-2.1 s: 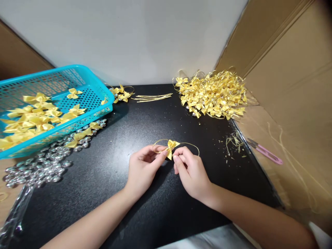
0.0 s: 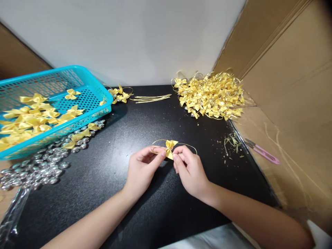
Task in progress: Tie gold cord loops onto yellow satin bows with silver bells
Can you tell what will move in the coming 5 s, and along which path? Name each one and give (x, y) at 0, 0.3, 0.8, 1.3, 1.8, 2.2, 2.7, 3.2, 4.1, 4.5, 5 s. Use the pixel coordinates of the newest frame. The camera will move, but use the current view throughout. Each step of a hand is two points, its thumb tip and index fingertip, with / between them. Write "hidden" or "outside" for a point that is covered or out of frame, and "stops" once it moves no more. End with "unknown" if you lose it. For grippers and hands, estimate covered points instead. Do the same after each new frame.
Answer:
long gold cord: (189, 145) (190, 145) (189, 145) (162, 142) (162, 144) (163, 144) (162, 140) (162, 142) (186, 148) (186, 148) (183, 147)

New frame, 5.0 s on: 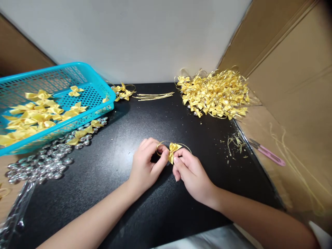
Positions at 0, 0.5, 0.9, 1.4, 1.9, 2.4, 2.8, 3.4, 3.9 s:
yellow satin bow with silver bell: (173, 150) (173, 150) (174, 149) (173, 147) (173, 148) (172, 149) (173, 151) (168, 142) (168, 147)
long gold cord: (185, 146) (184, 146) (184, 146) (163, 143) (157, 150) (178, 144) (180, 144) (208, 145) (180, 158)
left hand: (166, 149)/(166, 156) (167, 150)/(166, 157) (168, 151)/(167, 157) (170, 152)/(168, 160) (171, 152)/(166, 160) (169, 155)/(169, 159) (170, 155)/(169, 158) (167, 145)/(163, 151) (165, 150)/(161, 155)
right hand: (173, 157)/(173, 164) (172, 154)/(173, 164) (172, 153)/(173, 163) (172, 151)/(173, 161) (173, 155)/(174, 161) (177, 153)/(173, 153) (178, 151)/(173, 156) (274, 140)/(273, 144) (183, 162)/(185, 166)

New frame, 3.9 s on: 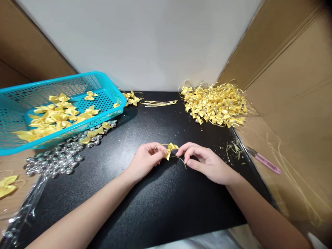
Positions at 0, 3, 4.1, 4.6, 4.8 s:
long gold cord: (182, 160) (241, 137) (241, 143) stops
left hand: (169, 152)/(164, 157) (168, 152)/(165, 155) (166, 153)/(161, 149) (170, 156)/(173, 156) (171, 154)/(173, 156)

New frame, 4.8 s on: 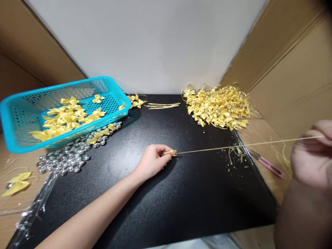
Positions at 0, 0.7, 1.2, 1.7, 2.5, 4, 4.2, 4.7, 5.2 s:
yellow satin bow with silver bell: (173, 153) (182, 151) (185, 150) (177, 142) (169, 133) (170, 133) (169, 133) (169, 134) (167, 135)
long gold cord: (244, 145) (231, 129) (196, 111) (186, 114) (176, 117) (171, 122) (175, 124) (178, 122) (181, 124)
left hand: (173, 155)/(175, 157) (175, 137)/(173, 134) (191, 111)/(185, 131) (188, 124)/(191, 131) (176, 120)/(181, 127) (159, 135)/(162, 133) (155, 133)/(155, 136) (157, 130)/(157, 131) (160, 133)/(156, 134)

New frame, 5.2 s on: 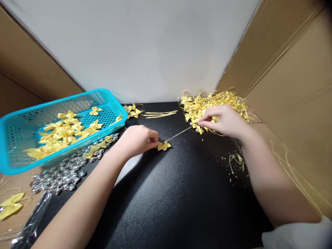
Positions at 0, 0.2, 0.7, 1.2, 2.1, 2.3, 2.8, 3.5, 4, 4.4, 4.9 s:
yellow satin bow with silver bell: (164, 146) (166, 148) (170, 151) (170, 155) (175, 152) stops
long gold cord: (179, 133) (181, 134) (185, 136) (186, 136) (186, 137) (186, 135) (184, 134) (185, 134) (184, 133) (184, 134) (181, 135)
left hand: (158, 143)/(154, 145) (160, 146)/(160, 147) (164, 148)/(163, 151) (167, 150)/(166, 152) (166, 143)/(168, 144) (167, 149)/(168, 147) (174, 142)/(171, 147) (170, 146)/(167, 150) (175, 144)/(169, 145) (179, 142)/(182, 138) (182, 140)/(183, 139)
right hand: (200, 123)/(200, 126) (200, 123)/(201, 127) (204, 124)/(208, 125) (203, 124)/(206, 125) (195, 127)/(198, 127) (193, 127)/(195, 126) (191, 128)/(194, 127) (193, 120)/(196, 120) (191, 123)/(194, 121) (186, 125)/(190, 125) (181, 130)/(184, 128)

